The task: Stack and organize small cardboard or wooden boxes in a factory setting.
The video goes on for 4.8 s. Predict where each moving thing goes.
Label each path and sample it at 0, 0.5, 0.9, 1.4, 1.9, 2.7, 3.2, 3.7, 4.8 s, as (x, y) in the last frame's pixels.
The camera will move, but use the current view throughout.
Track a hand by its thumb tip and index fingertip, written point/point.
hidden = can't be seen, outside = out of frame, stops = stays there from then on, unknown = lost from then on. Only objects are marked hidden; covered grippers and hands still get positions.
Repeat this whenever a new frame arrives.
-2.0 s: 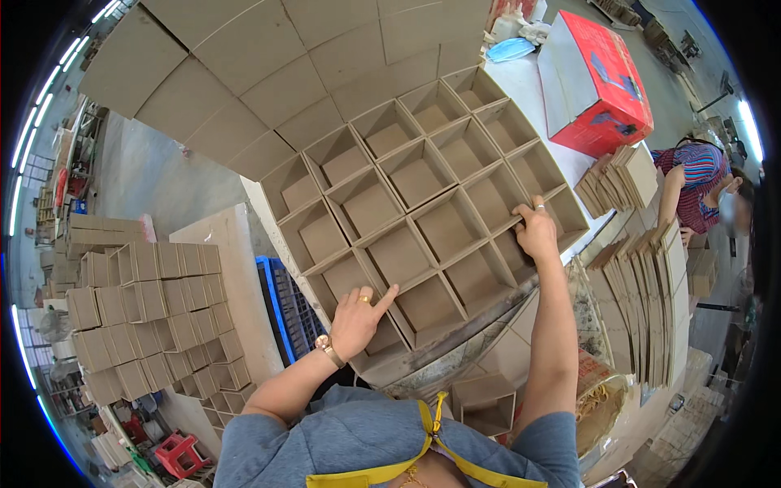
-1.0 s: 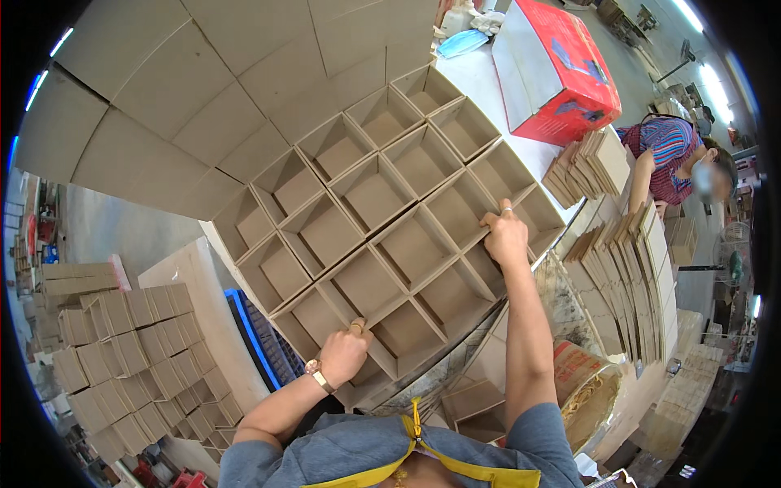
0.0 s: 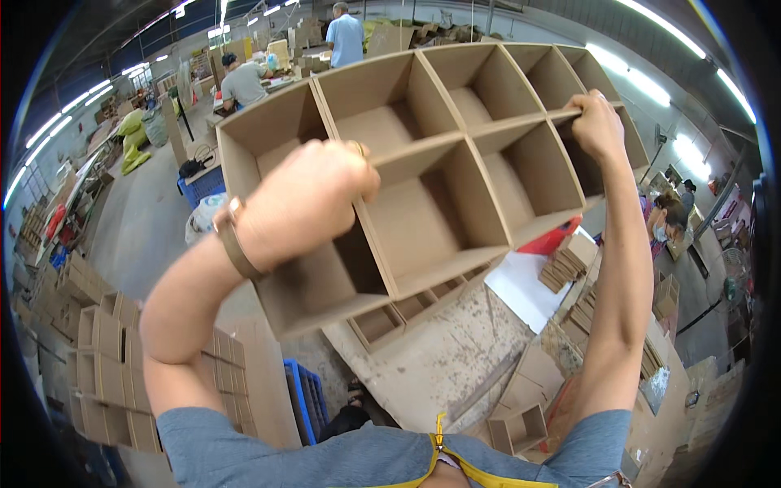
bunch of ten open brown boxes: (500, 127) (410, 49) (401, 62) (401, 66) (400, 71) (396, 73) (390, 73) (405, 72) (395, 76)
left hand: (330, 195)/(359, 195) (283, 73)/(302, 77) (299, 70)/(313, 76) (306, 73)/(321, 80) (313, 85)/(323, 82) (312, 83)/(322, 84) (310, 82)/(321, 83) (315, 85)/(325, 86) (267, 191)/(275, 179)
right hand: (582, 120)/(572, 111) (465, 47)/(458, 45) (452, 60)/(441, 60) (453, 64)/(443, 65) (452, 66)/(443, 68) (446, 69)/(441, 70) (448, 67)/(441, 68) (455, 71)/(448, 68) (513, 89)/(499, 97)

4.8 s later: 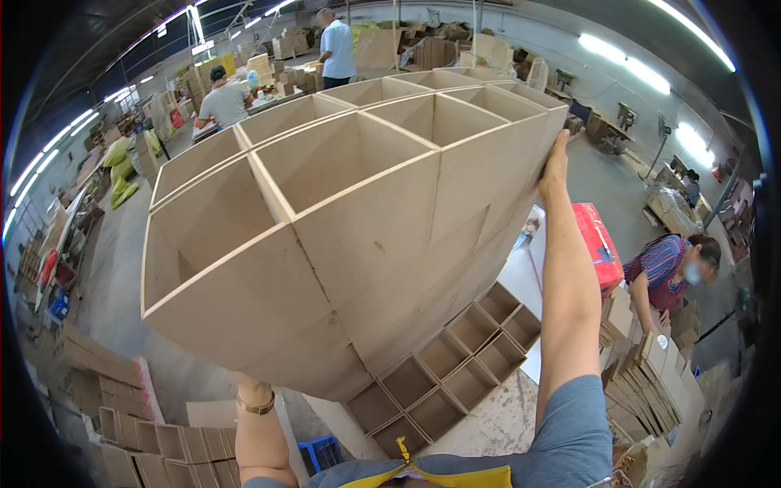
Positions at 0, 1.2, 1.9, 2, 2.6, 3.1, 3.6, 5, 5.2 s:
bunch of ten open brown boxes: (400, 116) (383, 225) stops
bunch of ten open brown boxes: (455, 370) (455, 370) (457, 366) (458, 366) (510, 415) (743, 309) outside (399, 22) (386, 32)
left hand: (236, 344)/(242, 317) (407, 428)/(397, 410) (405, 411)/(403, 407) (406, 412)/(403, 407) (427, 451)/(425, 441) unknown
right hand: (569, 132)/(543, 136) (501, 342)/(485, 320) (488, 345)/(489, 337) (489, 347)/(489, 339) (554, 379)/(558, 371) (722, 241)/(733, 221) outside (497, 41)/(496, 34) (492, 44)/(492, 40)

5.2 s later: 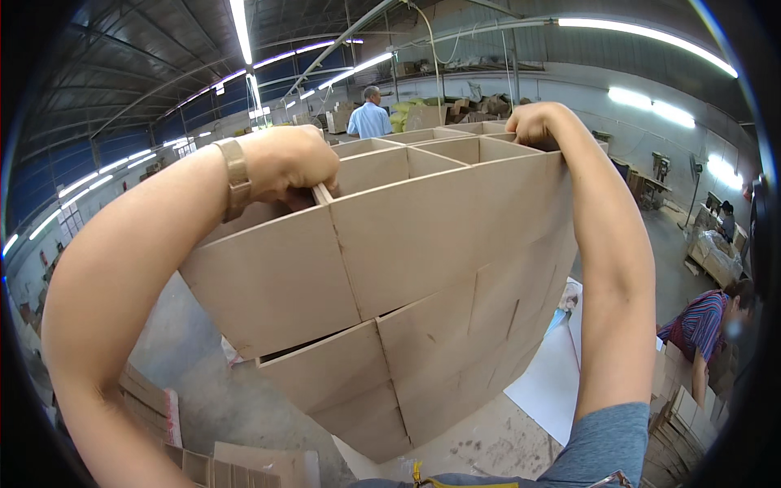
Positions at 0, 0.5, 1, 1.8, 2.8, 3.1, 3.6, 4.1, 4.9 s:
bunch of ten open brown boxes: (433, 159) (442, 152) (439, 155) (428, 160) (404, 197) (393, 199) (379, 207) (359, 218) (357, 223)
left hand: (318, 189)/(321, 191) (341, 179)/(339, 182) (341, 179)/(340, 181) (335, 185)/(322, 189) (198, 231)/(229, 226) (245, 243)/(278, 237) (252, 240)/(282, 230) (255, 234)/(282, 226) (252, 247)/(264, 220)
right hand: (521, 152)/(520, 146) (525, 149)/(531, 141) (527, 149)/(521, 144) (520, 149)/(500, 134) (536, 278)/(555, 201) (486, 272)/(525, 187) (469, 271)/(512, 168) (358, 190)/(389, 166) (351, 214)/(370, 179)

